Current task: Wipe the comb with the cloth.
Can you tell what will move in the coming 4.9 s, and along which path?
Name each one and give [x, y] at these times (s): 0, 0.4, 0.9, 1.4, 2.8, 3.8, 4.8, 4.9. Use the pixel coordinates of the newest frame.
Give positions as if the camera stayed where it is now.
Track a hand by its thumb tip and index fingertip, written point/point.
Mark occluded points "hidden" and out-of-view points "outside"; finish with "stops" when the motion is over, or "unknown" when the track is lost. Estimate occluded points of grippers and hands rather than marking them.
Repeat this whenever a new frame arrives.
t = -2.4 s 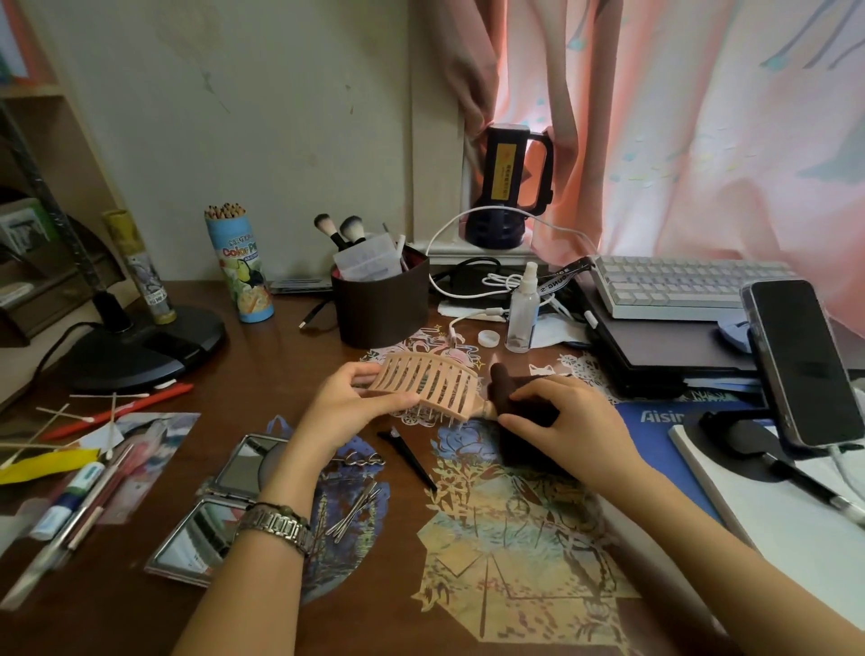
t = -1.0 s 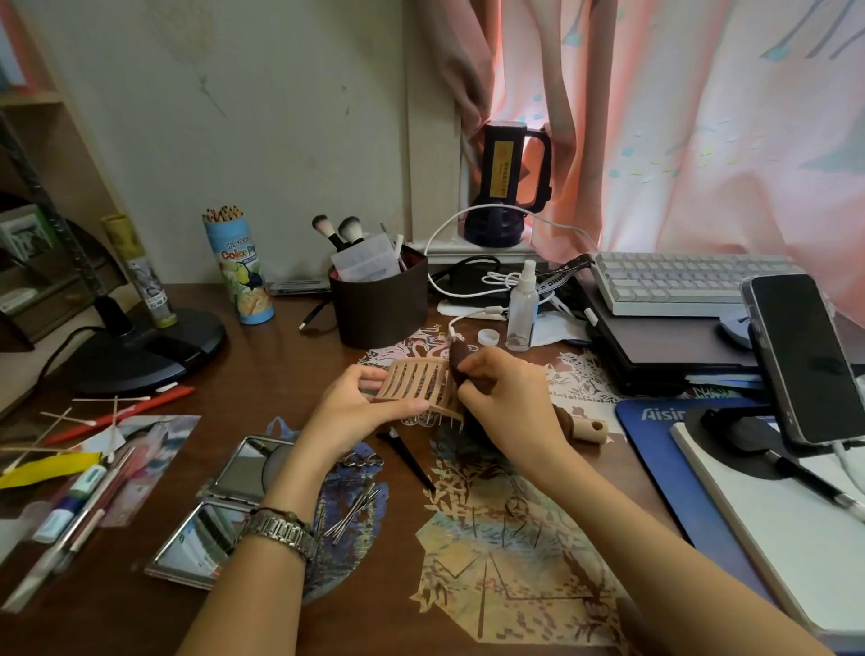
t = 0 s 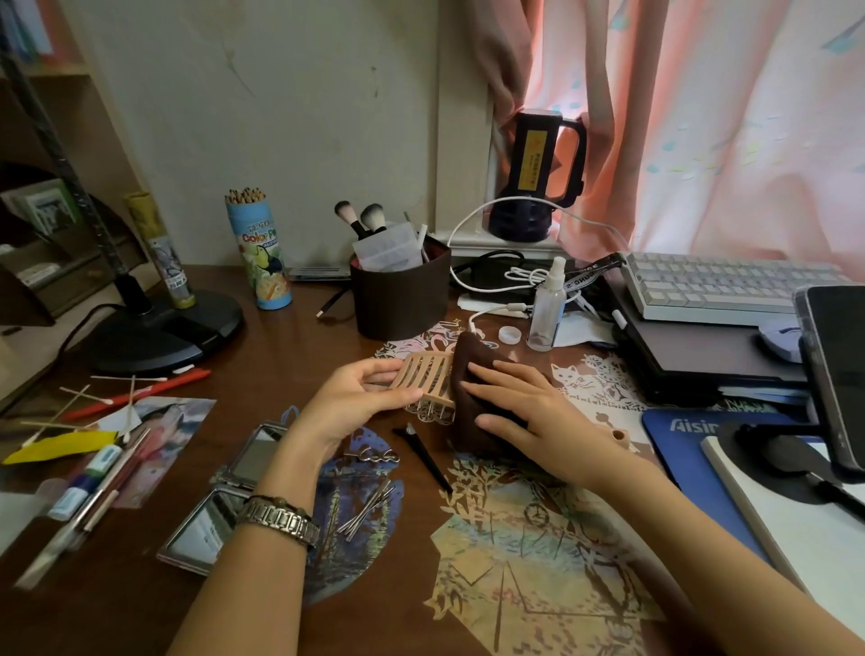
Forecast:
beige vented hairbrush: [438, 379] [411, 375] [422, 380] [442, 380] hidden [407, 387] [471, 389] [472, 387]
dark brown cloth: [497, 395] [463, 391] [477, 393] [498, 396] [439, 386] [459, 387] [540, 416] [539, 412]
left hand: [422, 396]/[409, 364] [418, 396]/[409, 365] [423, 405]/[414, 363] [421, 403]/[413, 361] [386, 405]/[400, 358] [401, 377]/[397, 352] [401, 379]/[406, 355] [410, 374]/[413, 356]
right hand: [478, 416]/[458, 377] [440, 403]/[426, 371] [457, 411]/[441, 374] [486, 421]/[466, 380] [411, 395]/[397, 367] [438, 403]/[427, 372] [526, 437]/[503, 400] [523, 438]/[502, 398]

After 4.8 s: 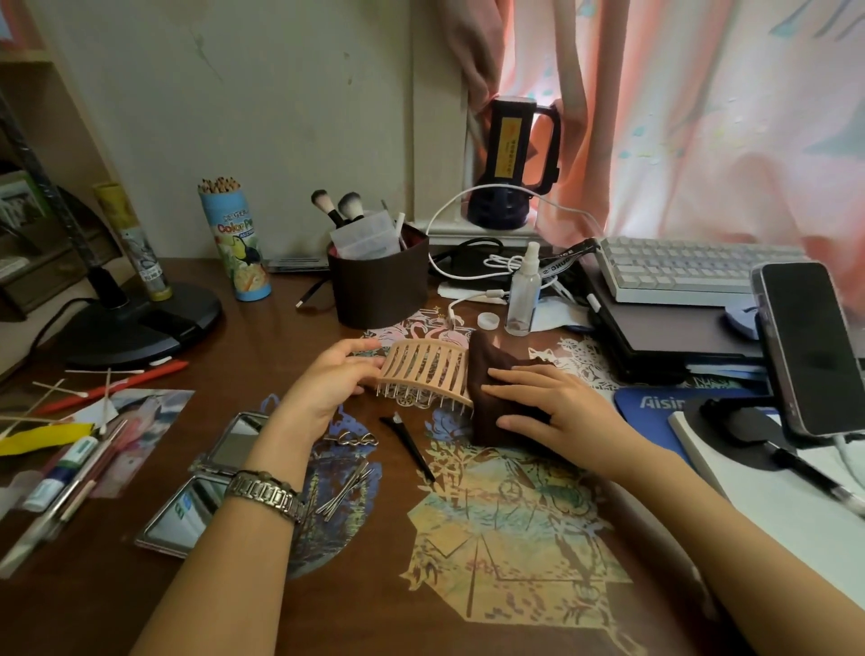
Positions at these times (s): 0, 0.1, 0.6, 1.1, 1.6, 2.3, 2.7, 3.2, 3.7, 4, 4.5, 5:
beige vented hairbrush: [449, 373] [449, 371] [446, 375] [446, 367] [423, 353] [388, 358] [363, 360] [310, 344] [312, 334] [311, 328] [306, 327] [298, 359]
dark brown cloth: [516, 398] [515, 394] [512, 395] [514, 395] [513, 400] [514, 404] [543, 397] stops
left hand: [379, 365]/[385, 342] [387, 360]/[391, 342] [419, 402]/[405, 346] [408, 393]/[396, 339] [384, 369]/[364, 312] [331, 380]/[320, 313] [294, 386]/[287, 322] [236, 329]/[214, 311] [228, 324]/[209, 317] [226, 331]/[206, 310] [225, 334]/[199, 300] [215, 364]/[200, 341]
right hand: [500, 416]/[478, 382] [497, 417]/[478, 380] [500, 415]/[476, 381] [509, 415]/[486, 372] [510, 414]/[491, 365] [500, 421]/[486, 373] [428, 415]/[430, 383] [384, 377]/[374, 364] [373, 374]/[367, 349] [368, 369]/[363, 346] [358, 366]/[357, 337] [351, 375]/[347, 357]

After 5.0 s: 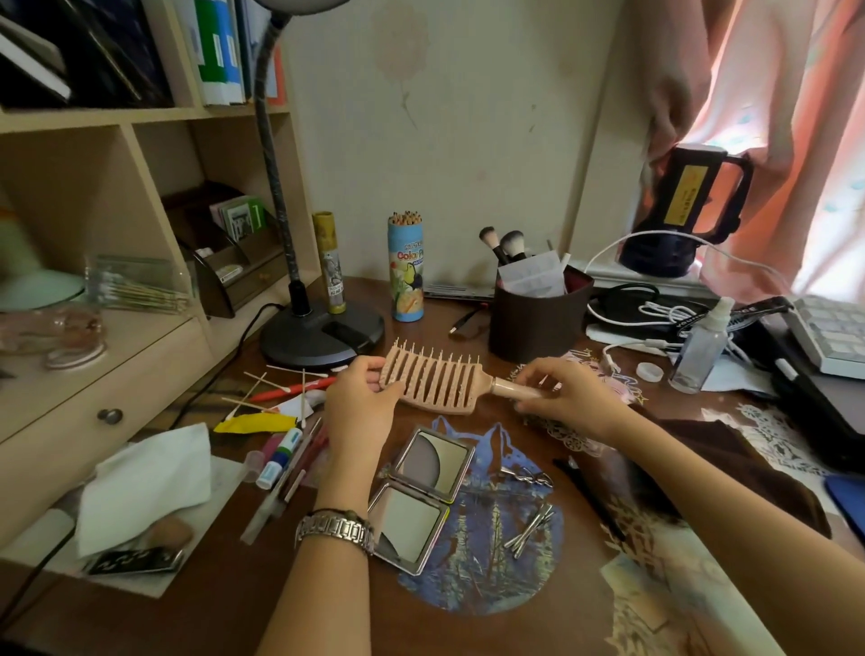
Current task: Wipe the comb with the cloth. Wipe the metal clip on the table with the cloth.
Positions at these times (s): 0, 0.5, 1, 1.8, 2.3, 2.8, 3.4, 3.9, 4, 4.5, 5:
dark brown cloth: [730, 463] [730, 463] [701, 473] [698, 471] [700, 473] [702, 473] [698, 473] [695, 473] [695, 473] [697, 476] [703, 475]
long dark metal hair clip: [589, 496] [589, 496] [589, 496] [598, 493] [617, 490] [625, 478] [626, 482] [630, 483] [631, 483] [635, 484] [609, 478]
left hand: [398, 379]/[386, 356] [396, 373]/[381, 348] [527, 430]/[537, 400] [568, 471]/[590, 462] [585, 465]/[588, 453] [613, 448]/[599, 447] [601, 461]/[601, 455] [621, 473]/[634, 468] [622, 473]/[634, 468] [626, 475]/[631, 471] [580, 451]/[585, 446]
right hand: [518, 409]/[516, 390] [537, 408]/[533, 377] [671, 476]/[657, 429] [701, 533]/[659, 461] [698, 533]/[656, 468] [690, 546]/[654, 473] [689, 529]/[648, 477] [667, 511]/[631, 470] [666, 514]/[630, 468] [687, 534]/[642, 478] [696, 543]/[652, 484]

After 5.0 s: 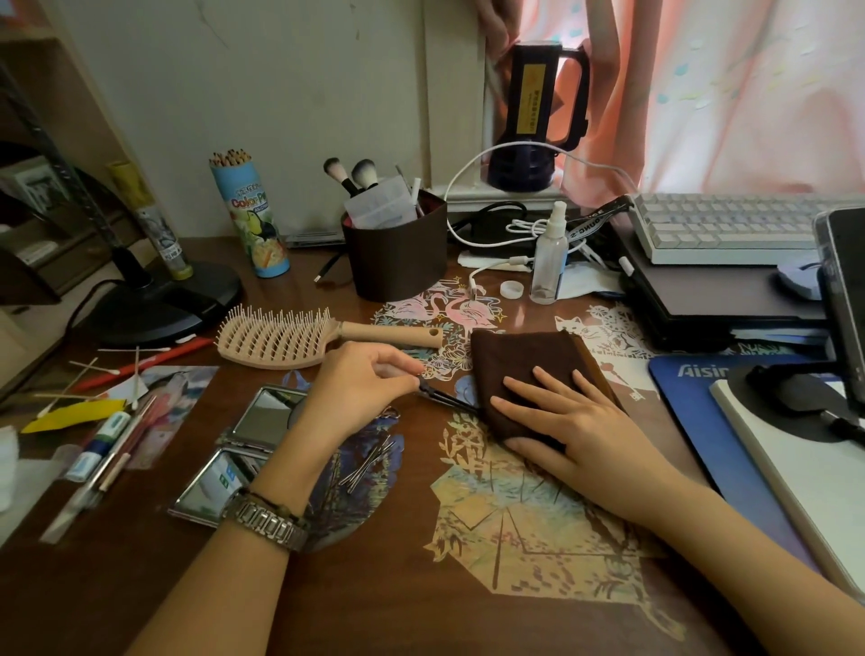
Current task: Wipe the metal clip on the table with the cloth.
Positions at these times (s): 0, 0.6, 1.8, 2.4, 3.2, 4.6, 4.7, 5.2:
long dark metal hair clip: [446, 399] [453, 403] [463, 399] [441, 388] [413, 374] [395, 378] [395, 378] hidden
wavy silver hair clip: [379, 415] [379, 415] [379, 415] [379, 415] [379, 415] [377, 413] [380, 414] [448, 413]
left hand: [421, 378]/[426, 372] [428, 385]/[433, 382] [450, 398]/[453, 388] [465, 401]/[467, 394] [386, 371]/[387, 362] [358, 424]/[359, 409] [360, 422]/[363, 408] [435, 420]/[434, 409]
right hand: [512, 442]/[486, 396] [515, 425]/[491, 382] [504, 431]/[481, 389] [498, 430]/[476, 383] [522, 439]/[492, 401] stops

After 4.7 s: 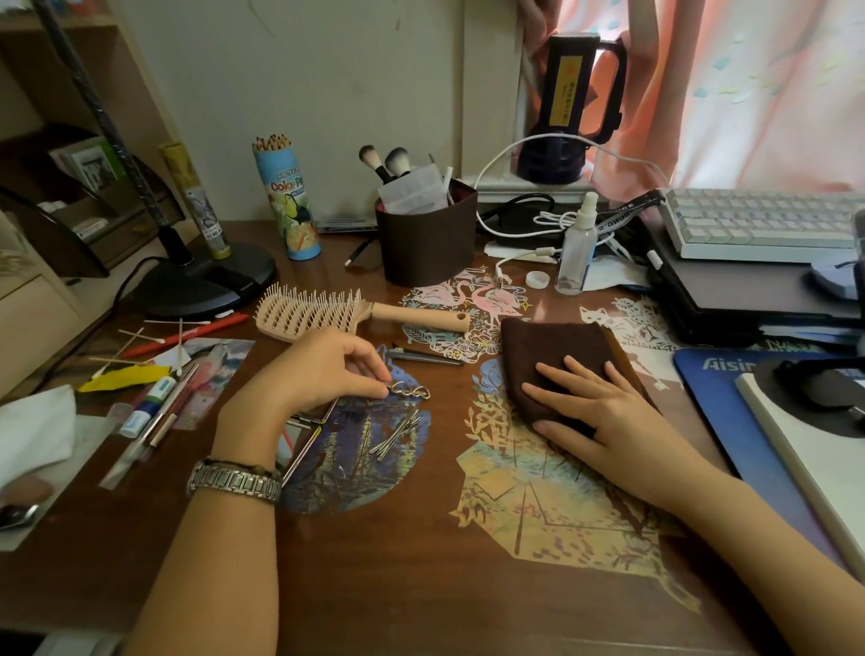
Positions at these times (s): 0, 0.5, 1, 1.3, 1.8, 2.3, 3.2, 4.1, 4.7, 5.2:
wavy silver hair clip: [407, 391] [474, 393] [490, 397] [491, 397] hidden hidden [477, 385] [493, 391] [496, 390] hidden
left hand: [389, 396]/[392, 384] [461, 398]/[461, 387] [488, 406]/[484, 388] [485, 399]/[481, 392] [488, 392]/[486, 389] [489, 394]/[486, 391] [464, 388]/[463, 385] [479, 389]/[475, 385] [485, 388]/[481, 384] [486, 383]/[488, 380]
right hand: [542, 426]/[518, 380] [543, 424]/[518, 379] [544, 420]/[517, 380] [544, 420]/[518, 385] [514, 419]/[490, 380] [516, 424]/[497, 375] [560, 421]/[533, 384] [565, 409]/[535, 372] [546, 419]/[518, 380] [510, 408]/[490, 369]

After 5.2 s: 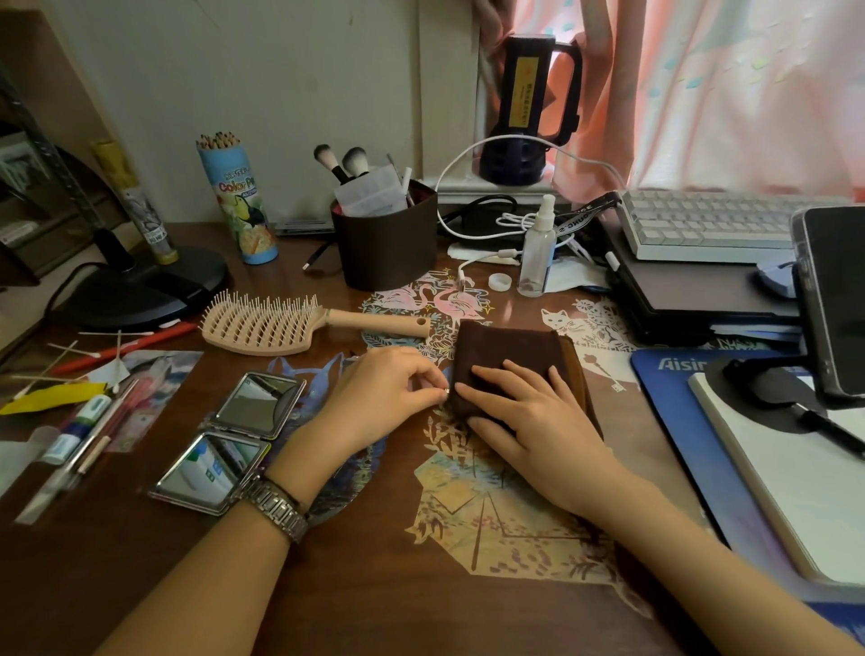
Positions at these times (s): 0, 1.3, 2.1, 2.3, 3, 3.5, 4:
dark brown cloth: [518, 375] [536, 374] stops
wavy silver hair clip: hidden [463, 395] [386, 380] [385, 380] [385, 380] hidden hidden
bunch of silver bobby pins: [351, 450] [351, 450] [351, 450] [351, 450] [350, 450] [387, 427] [454, 415]
left hand: [447, 390]/[448, 387] [457, 391]/[455, 388] [365, 369]/[365, 368] [359, 370]/[363, 361] [383, 433]/[388, 423] [405, 401]/[401, 393] [443, 405]/[433, 394]
right hand: [469, 417]/[449, 376] [512, 432]/[487, 387] stops

